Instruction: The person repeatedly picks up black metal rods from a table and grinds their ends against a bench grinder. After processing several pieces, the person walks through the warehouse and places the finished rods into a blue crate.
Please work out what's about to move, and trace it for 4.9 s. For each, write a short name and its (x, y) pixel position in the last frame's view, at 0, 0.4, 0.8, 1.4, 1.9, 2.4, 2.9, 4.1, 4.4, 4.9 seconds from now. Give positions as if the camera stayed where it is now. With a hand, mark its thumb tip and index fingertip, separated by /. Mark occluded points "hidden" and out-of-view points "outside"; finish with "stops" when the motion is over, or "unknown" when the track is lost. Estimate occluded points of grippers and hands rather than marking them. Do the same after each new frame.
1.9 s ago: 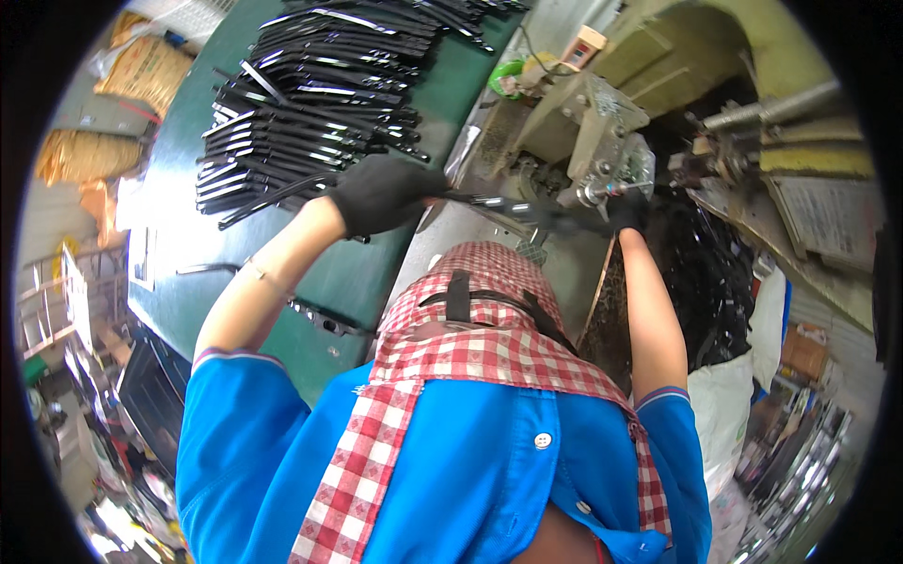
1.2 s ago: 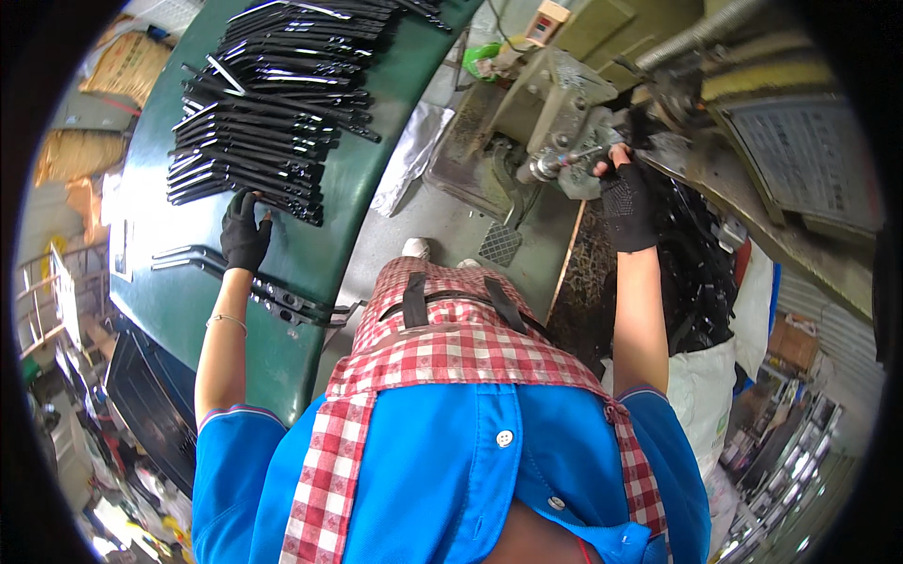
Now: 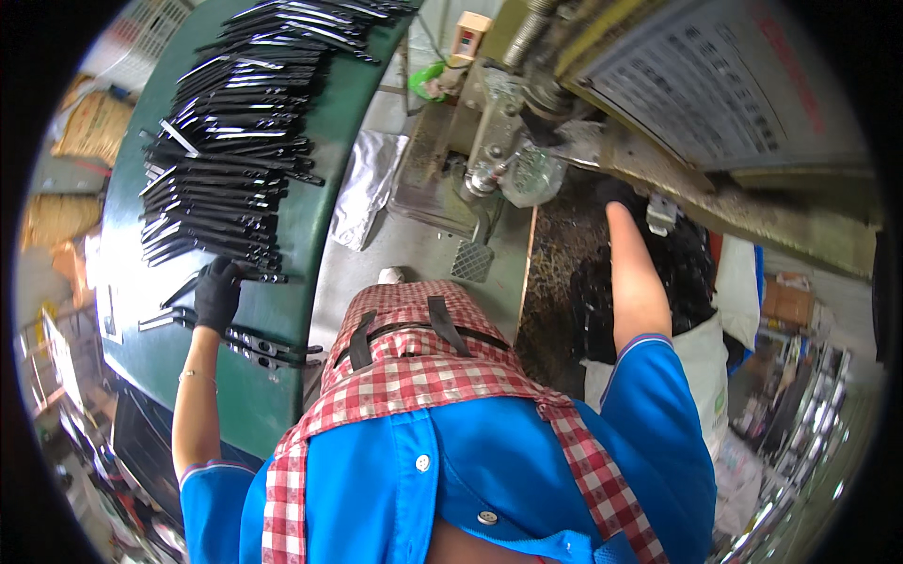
bent black metal rod: (219, 272) (232, 253) (403, 207) (367, 193) (339, 153) (344, 155) (349, 141) (348, 110) (344, 110) (329, 114)
short black bracket: hidden hidden (606, 231) (553, 212) (542, 188) (542, 241) (560, 185) (544, 174) (542, 178) (525, 174)
left hand: (235, 282)/(237, 271) (248, 255)/(259, 234) (455, 227)/(448, 205) (439, 213)/(421, 197) (415, 176)/(394, 162) (344, 167)/(313, 149) (341, 144)/(316, 153) (357, 115)/(343, 104) (386, 120)/(392, 109) (392, 132)/(391, 119)
right hand: (602, 174)/(611, 175) (635, 195)/(643, 185) (691, 243)/(677, 258) (639, 197)/(628, 218) (535, 251)/(555, 242) (536, 267)/(539, 252) (558, 205)/(574, 172) (541, 196)/(563, 184) (542, 194)/(562, 175) (513, 215)/(514, 211)

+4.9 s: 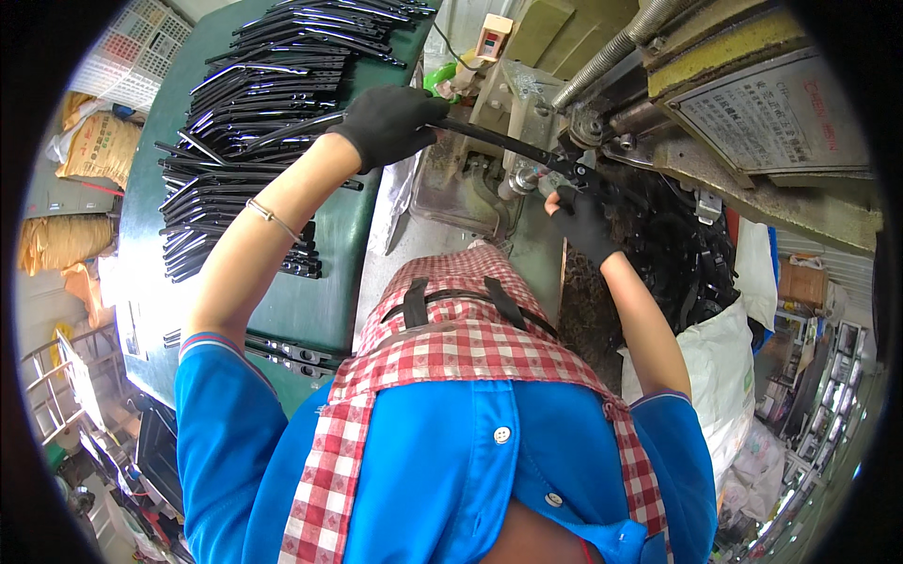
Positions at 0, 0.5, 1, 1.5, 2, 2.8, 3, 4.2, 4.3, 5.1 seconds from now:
bent black metal rod: (381, 114) (345, 174) (239, 330) (254, 331) stops
bent black metal rod: hidden hidden hidden (247, 257) (297, 220) (453, 168) (447, 170) (411, 124) (415, 112) (411, 110)
short black bracket: (578, 172) (555, 173) (308, 347) stops
short black bracket: hidden hidden hidden hidden (702, 221) (602, 213) (593, 211) (593, 163) (597, 168) (582, 176)
left hand: (436, 132)/(434, 120) (455, 184)/(471, 165) (253, 316)/(251, 308) (247, 272)/(246, 249) (287, 226)/(295, 204) (497, 205)/(467, 188) (492, 204)/(462, 188) (503, 143)/(485, 133) (506, 142)/(489, 127) (481, 145)/(479, 130)
right hand: (549, 210)/(549, 207) (562, 174)/(567, 170) (589, 147)/(591, 143) (581, 174)/(585, 161) (694, 221)/(697, 213) (676, 210)/(671, 224) (662, 199)/(657, 214) (615, 156)/(608, 175) (615, 156)/(608, 175) (578, 199)/(571, 190)

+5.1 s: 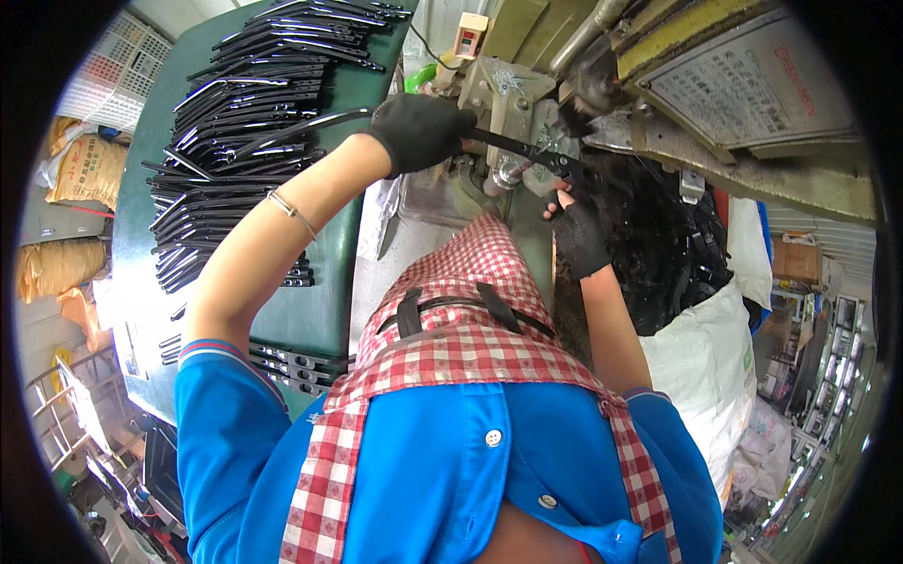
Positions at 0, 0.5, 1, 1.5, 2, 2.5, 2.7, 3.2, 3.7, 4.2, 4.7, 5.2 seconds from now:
bent black metal rod: (388, 114) (369, 118) (223, 313) (260, 333) stops
bent black metal rod: hidden hidden (234, 279) (243, 283) (259, 243) (406, 203) (399, 207) (383, 184) (404, 155) (401, 123) (390, 109) (380, 119)
short black bracket: (564, 166) (549, 142) (323, 304) (310, 349) stops
short black bracket: hidden hidden hidden hidden hidden (613, 191) (599, 192) (563, 189) (574, 165) (574, 157) (566, 163) (563, 161)
left hand: (461, 144)/(459, 129) (488, 149)/(506, 127) (265, 309)/(272, 294) (254, 300)/(255, 276) (268, 243)/(277, 226) (458, 212)/(446, 193) (464, 217)/(451, 200) (450, 195)/(427, 181) (464, 169)/(454, 150) (471, 146)/(455, 127) (476, 142)/(475, 118) (473, 149)/(460, 128)
right hand: (563, 190)/(555, 182) (547, 163)/(552, 156) (549, 160)/(557, 161) (540, 139)/(538, 139) (639, 217)/(646, 206) (651, 188)/(644, 171) (630, 192)/(624, 179) (584, 184)/(566, 206) (590, 163)/(583, 179) (594, 159)/(590, 177) (586, 157)/(576, 175) (568, 188)/(565, 187)

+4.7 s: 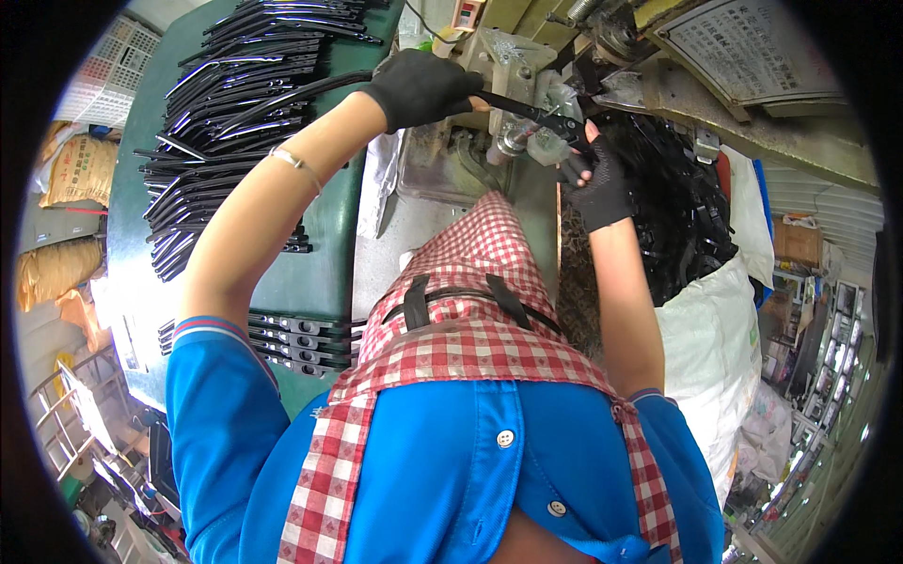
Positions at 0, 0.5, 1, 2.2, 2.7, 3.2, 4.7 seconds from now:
bent black metal rod: (388, 78) (379, 85) (377, 96) (250, 307) stops
bent black metal rod: hidden hidden hidden (232, 247) (235, 255) (236, 255) (411, 166)
short black bracket: (570, 131) (567, 129) (575, 104) (308, 314) stops
left hand: (479, 109)/(476, 86) (476, 116)/(461, 95) (489, 112)/(504, 91) (254, 270)/(247, 248) (257, 267)/(253, 253) (258, 265)/(253, 253) (473, 175)/(461, 157)
right hand: (590, 125)/(581, 143) (572, 157)/(568, 157) (562, 127)/(579, 122) (540, 124)/(548, 120) (562, 113)/(557, 114) (560, 113)/(554, 114) (672, 166)/(651, 157)

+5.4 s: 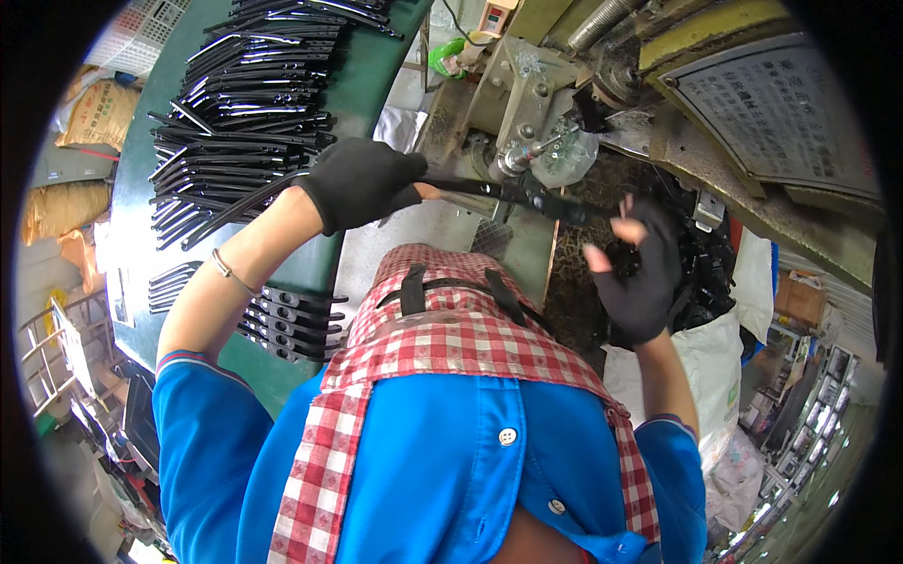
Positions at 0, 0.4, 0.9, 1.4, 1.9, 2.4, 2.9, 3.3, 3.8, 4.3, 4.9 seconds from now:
bent black metal rod: (360, 173) (378, 150) (409, 94) (413, 83) (392, 84) (371, 83) (231, 243) (233, 254) (238, 269) stops
bent black metal rod: hidden hidden hidden hidden hidden hidden hidden (227, 221) (242, 203) (384, 176) (380, 147)
short black bracket: (562, 209) (563, 224) (598, 156) (581, 164) (575, 159) (549, 128) (311, 265) (290, 285) stops
short black bracket: hidden hidden hidden hidden hidden hidden hidden hidden hidden (605, 217) (570, 201)
left hand: (431, 196)/(405, 183) (449, 193)/(420, 168) (485, 129)/(460, 109) (486, 127)/(469, 109) (470, 123)/(473, 103) (501, 134)/(522, 113) (260, 253)/(269, 240) (243, 242)/(240, 216) (254, 210)/(263, 192) (429, 193)/(439, 166) (450, 181)/(426, 162)
right hand: (591, 237)/(609, 220) (556, 249)/(566, 229) (589, 180)/(606, 152) (566, 182)/(591, 170) (553, 182)/(561, 173) (546, 152)/(554, 141) (592, 130)/(592, 129) (567, 142)/(564, 136) (641, 251)/(645, 237) (588, 230)/(608, 200) (553, 220)/(574, 195)

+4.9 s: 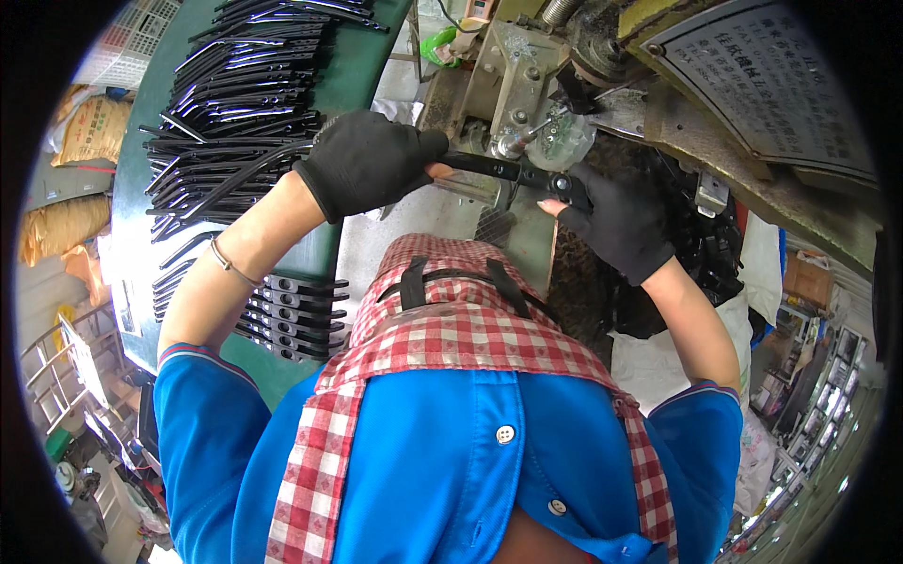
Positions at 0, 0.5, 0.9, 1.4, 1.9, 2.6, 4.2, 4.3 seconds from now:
bent black metal rod: (367, 144) (387, 128) (399, 97) (400, 87) (360, 85) (371, 92) (229, 246) (231, 240)
short black bracket: (566, 188) (577, 153) (589, 136) (591, 132) (581, 139) (573, 145) (311, 251) (314, 249)
left hand: (441, 174)/(415, 155) (460, 150)/(447, 131) (472, 121)/(456, 98) (480, 107)/(463, 87) (363, 88)/(338, 87) (431, 106)/(433, 94) (240, 239)/(233, 226) (241, 238)/(236, 224)
right hand: (550, 207)/(571, 181) (567, 173)/(586, 141) (569, 155)/(591, 131) (566, 151)/(585, 131) (558, 155)/(585, 141) (541, 199)/(546, 191) (578, 115)/(575, 105) (577, 117)/(574, 108)

